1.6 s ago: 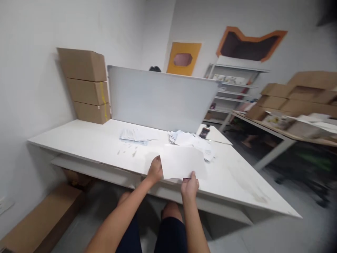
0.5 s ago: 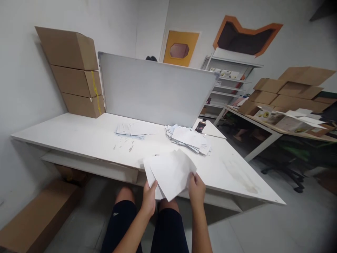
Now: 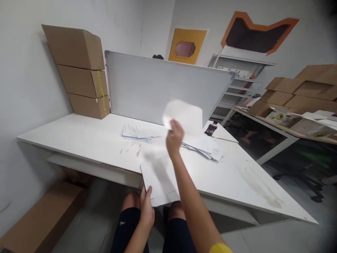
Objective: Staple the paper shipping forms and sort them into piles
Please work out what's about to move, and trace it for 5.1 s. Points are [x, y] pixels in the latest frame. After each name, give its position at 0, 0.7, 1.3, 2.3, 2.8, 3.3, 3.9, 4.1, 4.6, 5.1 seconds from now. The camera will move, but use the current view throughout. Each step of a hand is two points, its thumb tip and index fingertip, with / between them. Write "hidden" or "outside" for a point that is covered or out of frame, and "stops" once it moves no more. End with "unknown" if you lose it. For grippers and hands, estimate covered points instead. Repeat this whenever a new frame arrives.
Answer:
cream stapler: [179, 167] [179, 167] hidden [178, 162] [178, 161] [180, 162] [179, 165] [180, 164] [174, 162] [174, 162]
set of white shipping forms: [159, 177] [177, 203] [209, 174] [207, 175] [205, 179] [203, 180] [209, 178] [213, 181] [222, 147] [200, 139]
white shipping form sheets: [183, 118] [153, 135] stops
left hand: [154, 187]/[151, 182] [158, 209]/[155, 198] [178, 164]/[177, 160] [173, 165]/[179, 158] [176, 163]/[179, 159] [178, 163]/[180, 163] [179, 162]/[180, 165] [176, 160]/[178, 162] [170, 153]/[172, 152] [163, 148]/[166, 147]
right hand: [171, 132]/[170, 124] [190, 201]/[190, 193] [213, 187]/[212, 174] [220, 187]/[216, 180] [219, 192]/[214, 183] [205, 176]/[200, 167] [187, 171]/[179, 165] [189, 174]/[181, 166] [234, 172]/[228, 161] [193, 148]/[197, 144]

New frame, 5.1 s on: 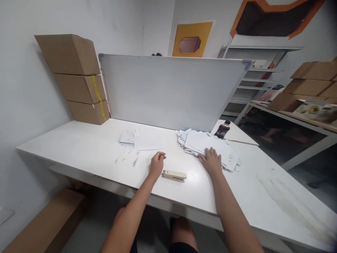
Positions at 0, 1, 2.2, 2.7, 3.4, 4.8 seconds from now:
white shipping form sheets: [149, 141] [149, 141] [165, 140] [171, 137] [175, 133] [220, 198]
left hand: [162, 155]/[166, 154] [161, 143]/[155, 140] [152, 141]/[149, 137] [156, 137]/[157, 138] [154, 134]/[155, 137] [178, 176]/[179, 169]
right hand: [198, 153]/[203, 149] [175, 151]/[175, 146] [176, 152]/[175, 146] [176, 152]/[175, 145] [192, 143]/[189, 138] [242, 222]/[236, 214]

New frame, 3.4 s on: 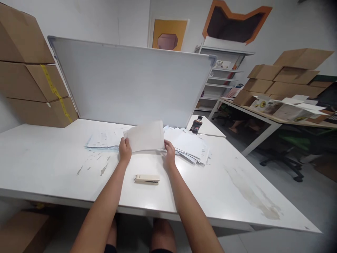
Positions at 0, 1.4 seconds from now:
white shipping form sheets: [145, 137] [190, 204]
left hand: [127, 138]/[129, 141] [152, 183]/[154, 174]
right hand: [167, 145]/[164, 139] [213, 222]/[208, 213]

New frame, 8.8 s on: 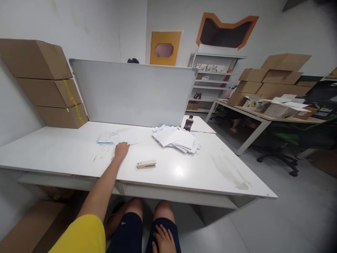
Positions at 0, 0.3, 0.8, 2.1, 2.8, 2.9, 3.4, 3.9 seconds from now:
set of white shipping forms: [124, 138] [123, 153] [124, 163] [118, 176] [149, 207] [154, 208] [157, 214] [162, 171]
left hand: [129, 145]/[127, 145] [131, 158]/[127, 153] [120, 179]/[123, 177] [99, 193]/[103, 188] [115, 226]/[115, 202] [126, 217]/[127, 201] [129, 207]/[131, 212] [143, 166]/[142, 162]

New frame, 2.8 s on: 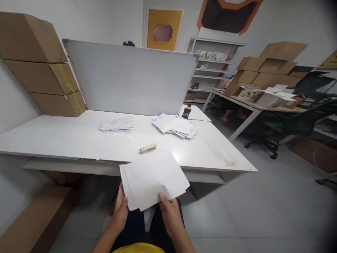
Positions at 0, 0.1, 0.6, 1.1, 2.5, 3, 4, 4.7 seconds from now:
cream stapler: [148, 148] [148, 148] [148, 148] hidden [155, 145] hidden hidden hidden
set of white shipping forms: [154, 180] [158, 181] [160, 184] [163, 152] [174, 153] [172, 155] [171, 155] [184, 140]
left hand: [126, 195]/[123, 179] [135, 188]/[133, 178] [137, 180]/[139, 185] [147, 148]/[145, 145] [155, 148]/[154, 146] [157, 147]/[160, 142] [156, 148]/[158, 142] [156, 147]/[154, 146]
right hand: [162, 192]/[160, 182] [162, 195]/[161, 184] [185, 192]/[179, 185] [181, 155]/[178, 154] [190, 152]/[190, 154] [188, 152]/[187, 154] [186, 153]/[186, 155] [195, 147]/[195, 148]

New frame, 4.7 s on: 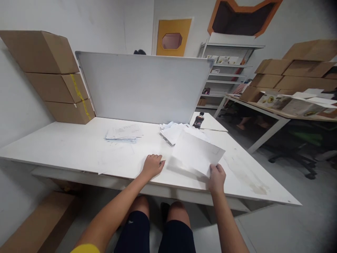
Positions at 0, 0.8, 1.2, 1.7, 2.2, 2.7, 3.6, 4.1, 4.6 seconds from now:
set of white shipping forms: [196, 153] [182, 136] stops
single white paper form: [117, 162] [117, 162] [111, 165] [71, 122] [126, 132] [125, 131] [132, 170] [152, 163] [154, 162]
printed white paper form: hidden hidden hidden hidden [133, 130] [131, 131] [160, 160] [167, 175] [167, 175]
left hand: [163, 161]/[161, 159] [163, 162]/[161, 157] [123, 178]/[124, 167] [79, 129]/[70, 120] [117, 137]/[117, 134] [116, 135]/[116, 135] [134, 181]/[142, 175] [154, 174]/[161, 162] [152, 174]/[162, 163]
right hand: [210, 164]/[210, 165] [181, 157]/[181, 151] [185, 161]/[189, 156] [185, 161]/[186, 157] [185, 160]/[186, 157] [185, 160]/[186, 156] [184, 166]/[180, 167] stops

